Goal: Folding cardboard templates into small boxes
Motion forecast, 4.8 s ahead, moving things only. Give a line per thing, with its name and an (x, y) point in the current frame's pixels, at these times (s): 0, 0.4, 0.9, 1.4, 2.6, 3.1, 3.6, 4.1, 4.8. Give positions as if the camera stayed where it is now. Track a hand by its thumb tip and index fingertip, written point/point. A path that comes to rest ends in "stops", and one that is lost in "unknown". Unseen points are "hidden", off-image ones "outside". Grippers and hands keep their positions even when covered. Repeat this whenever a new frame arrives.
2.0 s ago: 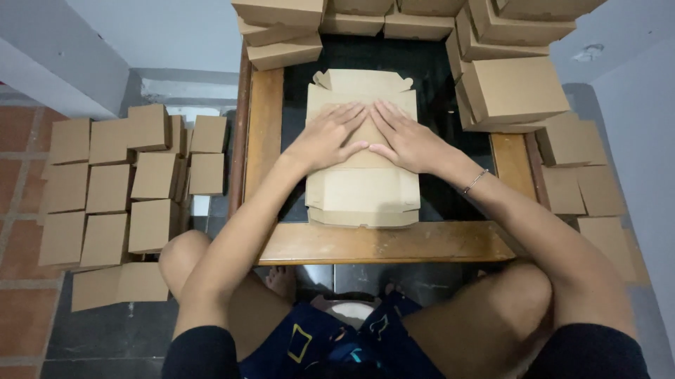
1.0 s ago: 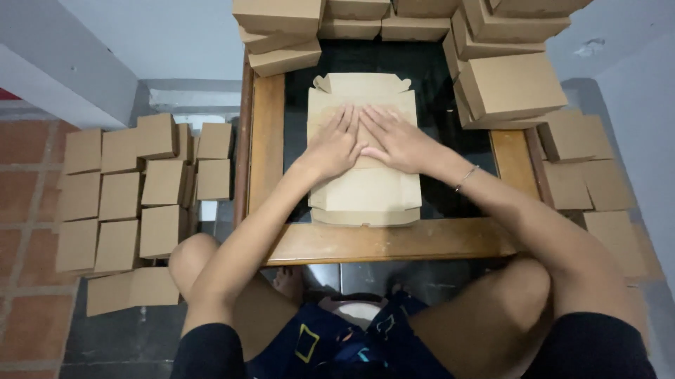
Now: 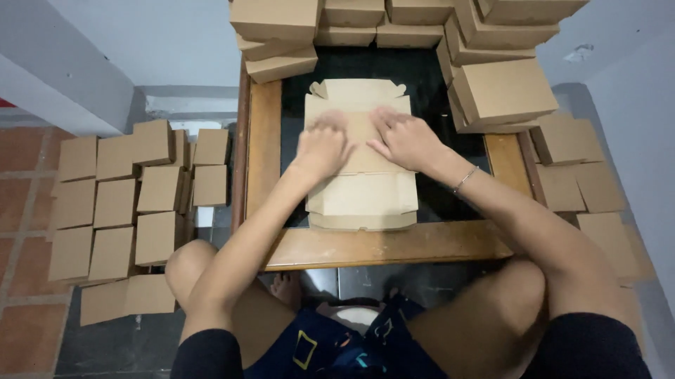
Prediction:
brown cardboard box template: (359, 143) (358, 143) (360, 144) (366, 114) (360, 100) (341, 141) (354, 167) (364, 164) (365, 169)
left hand: (352, 147)/(338, 135) (353, 145)/(338, 118) (356, 148)/(344, 108) (328, 105)/(331, 104) (327, 103)/(331, 89) (282, 89)/(308, 82) (328, 110)/(325, 97) (314, 112)/(317, 109) (352, 132)/(349, 126)
right hand: (368, 142)/(374, 114) (374, 136)/(375, 121) (378, 134)/(377, 116) (423, 86)/(421, 53) (385, 127)/(393, 136) (403, 108)/(401, 111) (389, 127)/(397, 123) (392, 112)/(397, 100) (371, 141)/(371, 119)

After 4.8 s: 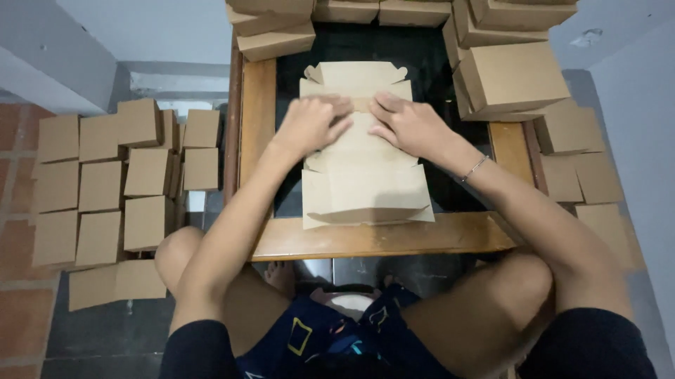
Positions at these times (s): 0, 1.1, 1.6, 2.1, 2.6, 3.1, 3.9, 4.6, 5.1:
brown cardboard box template: (364, 159) (362, 161) (364, 161) (363, 164) (363, 165) (363, 167) (362, 165) (348, 163) (364, 113)
left hand: (351, 120)/(348, 113) (338, 126)/(337, 98) (337, 123)/(334, 94) (357, 135)/(354, 111) (343, 132)/(335, 122) (337, 126)/(326, 119) (358, 135)/(356, 109) (333, 110)/(335, 102) (283, 65)/(287, 59)
right hand: (371, 130)/(371, 106) (366, 123)/(366, 99) (375, 107)/(371, 102) (368, 128)/(360, 109) (379, 120)/(377, 111) (386, 122)/(387, 117) (371, 118)/(362, 108) (387, 134)/(381, 101) (414, 114)/(422, 109)

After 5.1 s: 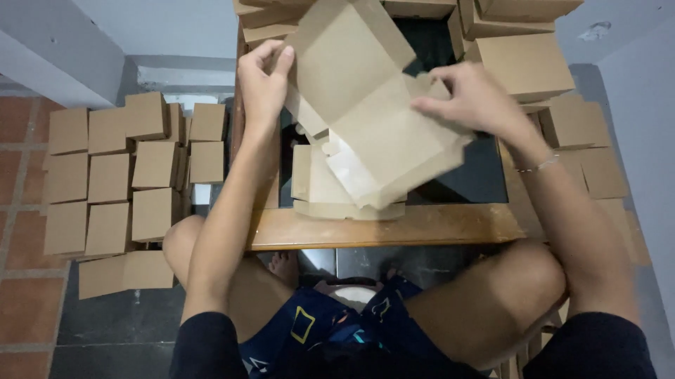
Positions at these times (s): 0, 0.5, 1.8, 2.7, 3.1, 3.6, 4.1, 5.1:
brown cardboard box template: (369, 103) (401, 79) (392, 111) (397, 111) (399, 113) (395, 106) (387, 86) (385, 109)
left hand: (287, 54)/(292, 47) (337, 111)/(315, 118) (323, 147)/(332, 124) (323, 132)/(334, 111) (324, 135)/(335, 114) (319, 100)/(308, 84) (322, 91)/(316, 92) (337, 151)/(331, 137)
right hand: (420, 104)/(430, 99) (463, 11)/outside (348, 158)/(355, 154) (331, 157)/(332, 151) (335, 155)/(349, 156) (352, 160)/(348, 140) (381, 140)/(380, 125) (353, 151)/(359, 145)

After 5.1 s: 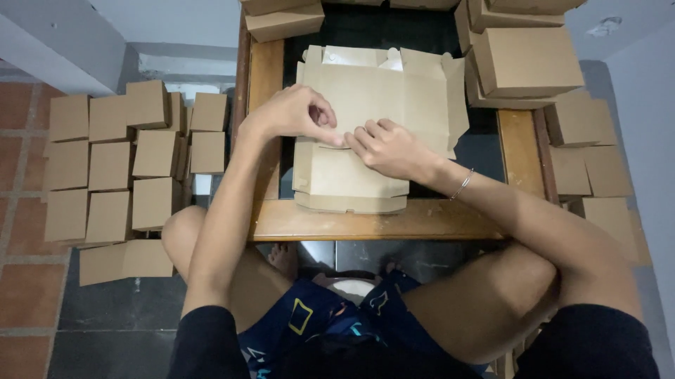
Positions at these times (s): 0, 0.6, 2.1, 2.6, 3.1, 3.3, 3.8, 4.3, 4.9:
brown cardboard box template: (387, 100) (381, 99) (378, 97) (374, 96) (378, 95) (376, 92) (377, 96) (391, 65) (326, 92)
left hand: (337, 143)/(331, 128) (324, 155)/(317, 140) (323, 126)/(317, 117) (331, 137)/(316, 114) (339, 130)/(318, 100) (337, 133)/(314, 99) (347, 133)/(342, 129) (344, 100)/(340, 109) (325, 141)/(330, 131)
right hand: (353, 143)/(359, 137) (359, 139)/(354, 134) (346, 140)/(370, 145) (365, 146)/(364, 136) (365, 156)/(354, 134) (381, 153)/(370, 133) (383, 129)/(393, 128) (370, 122)/(364, 115) (355, 148)/(362, 131)

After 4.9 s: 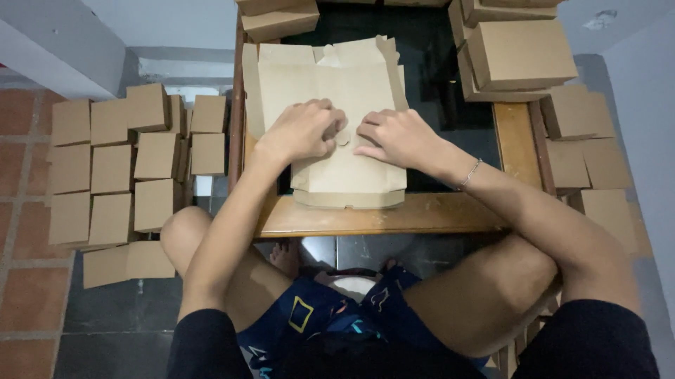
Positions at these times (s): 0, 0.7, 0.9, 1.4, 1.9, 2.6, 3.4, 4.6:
brown cardboard box template: (327, 95) (329, 96) (328, 96) (330, 97) (331, 95) (337, 96) (315, 103) (312, 99)
left hand: (326, 142)/(331, 132) (336, 129)/(338, 123) (330, 118)/(331, 109) (331, 118)/(335, 109) (330, 112)/(334, 108) (347, 130)/(343, 120) (329, 157)/(326, 130) (335, 120)/(337, 111)
right hand: (357, 149)/(364, 132) (361, 149)/(362, 139) (364, 145)/(358, 130) (347, 152)/(342, 135) (351, 160)/(343, 137) (375, 156)/(374, 122) (368, 161)/(373, 133) (376, 128)/(369, 135)

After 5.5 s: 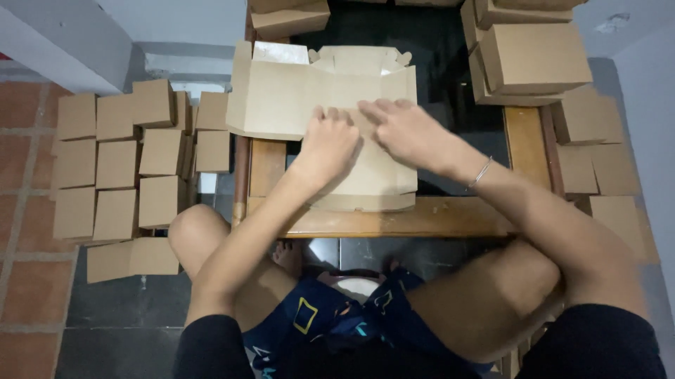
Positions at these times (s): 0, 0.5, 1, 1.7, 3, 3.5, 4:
brown cardboard box template: (316, 97) (316, 96) (319, 98) (309, 98) (301, 98) stops
left hand: (353, 140)/(347, 133) (356, 134)/(345, 128) (390, 150)/(387, 138) (356, 135)/(355, 134) (357, 137)/(351, 135) stops
right hand: (375, 133)/(381, 133) (373, 133)/(367, 126) (398, 119)/(393, 123) (383, 148)/(392, 134) (380, 130)/(370, 138) (394, 132)/(386, 139) (380, 132)/(369, 137)

